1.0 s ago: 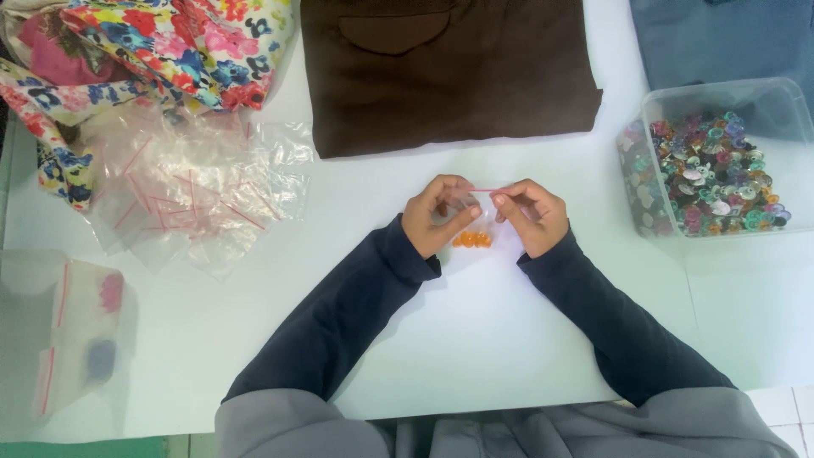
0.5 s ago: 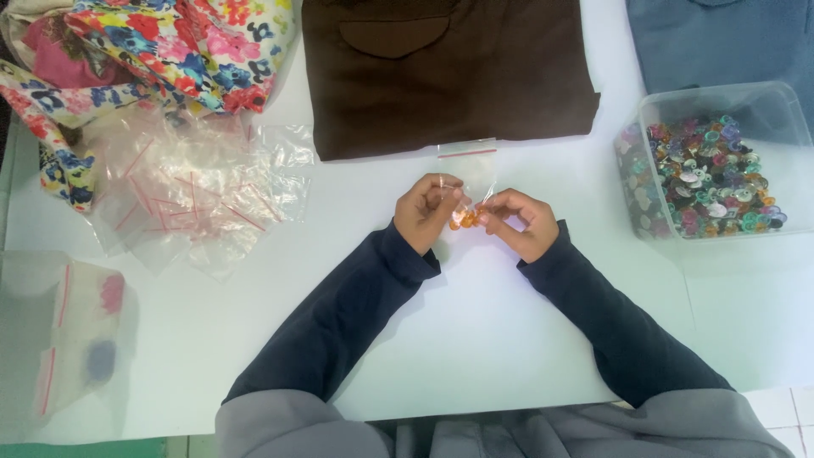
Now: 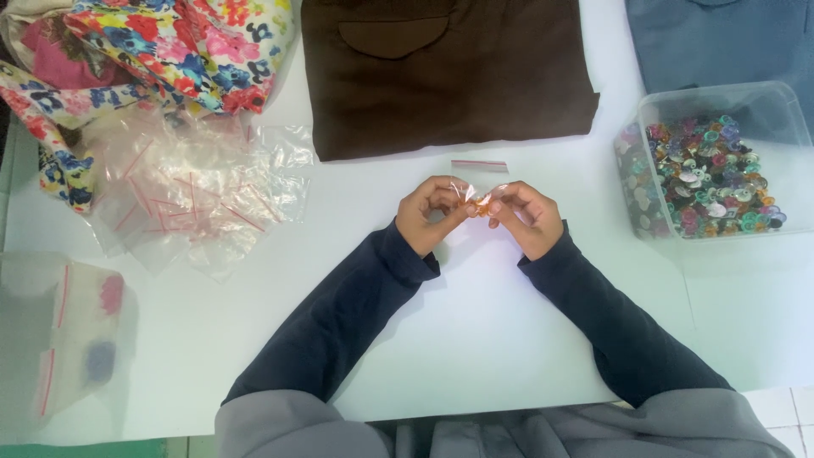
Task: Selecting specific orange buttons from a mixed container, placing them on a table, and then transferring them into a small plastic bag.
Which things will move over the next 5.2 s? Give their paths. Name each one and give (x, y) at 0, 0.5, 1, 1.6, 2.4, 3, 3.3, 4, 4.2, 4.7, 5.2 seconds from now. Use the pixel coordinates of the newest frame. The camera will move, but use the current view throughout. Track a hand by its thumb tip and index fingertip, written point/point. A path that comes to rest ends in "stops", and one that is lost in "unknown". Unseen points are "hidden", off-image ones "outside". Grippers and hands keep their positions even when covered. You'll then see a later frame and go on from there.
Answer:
small zip bag of orange buttons: (477, 192) (478, 193) (477, 195) (479, 197) (472, 205) (335, 282) (228, 315) (187, 307) (172, 328) outside outside
left hand: (475, 209)/(466, 186) (476, 219)/(466, 190) (476, 215)/(467, 185) (477, 213)/(471, 186) (459, 212)/(459, 199) (335, 304)/(333, 296) (240, 328)/(234, 324) (194, 321)/(191, 327) (182, 327)/(172, 327) (60, 349)/(10, 359) (73, 342)/(73, 336)
right hand: (492, 202)/(488, 200) (492, 206)/(489, 198) (487, 210)/(487, 192) (478, 214)/(483, 191) (481, 207)/(472, 204) (353, 293)/(347, 281) (248, 319)/(244, 306) (187, 312)/(181, 295) (174, 298)/(157, 295) outside outside

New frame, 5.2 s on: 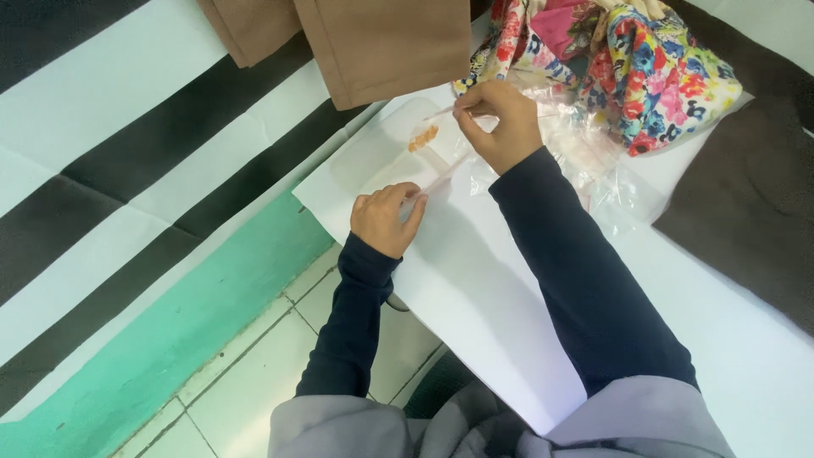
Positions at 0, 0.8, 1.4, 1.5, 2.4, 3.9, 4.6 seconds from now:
small zip bag of orange buttons: (432, 129) (442, 169) (439, 174) (439, 173) (438, 174) (444, 169) (444, 169)
left hand: (423, 198)/(417, 192) (426, 208)/(414, 194) (407, 205)/(406, 199) (406, 204)/(405, 197) (402, 202)/(402, 196) (473, 241)/(473, 229) (461, 237)/(454, 209)
right hand: (460, 110)/(460, 109) (468, 171)/(456, 161) (459, 159)/(454, 157) (460, 158)/(456, 157) (459, 160)/(457, 160) (472, 205)/(478, 208) (466, 239)/(459, 213)

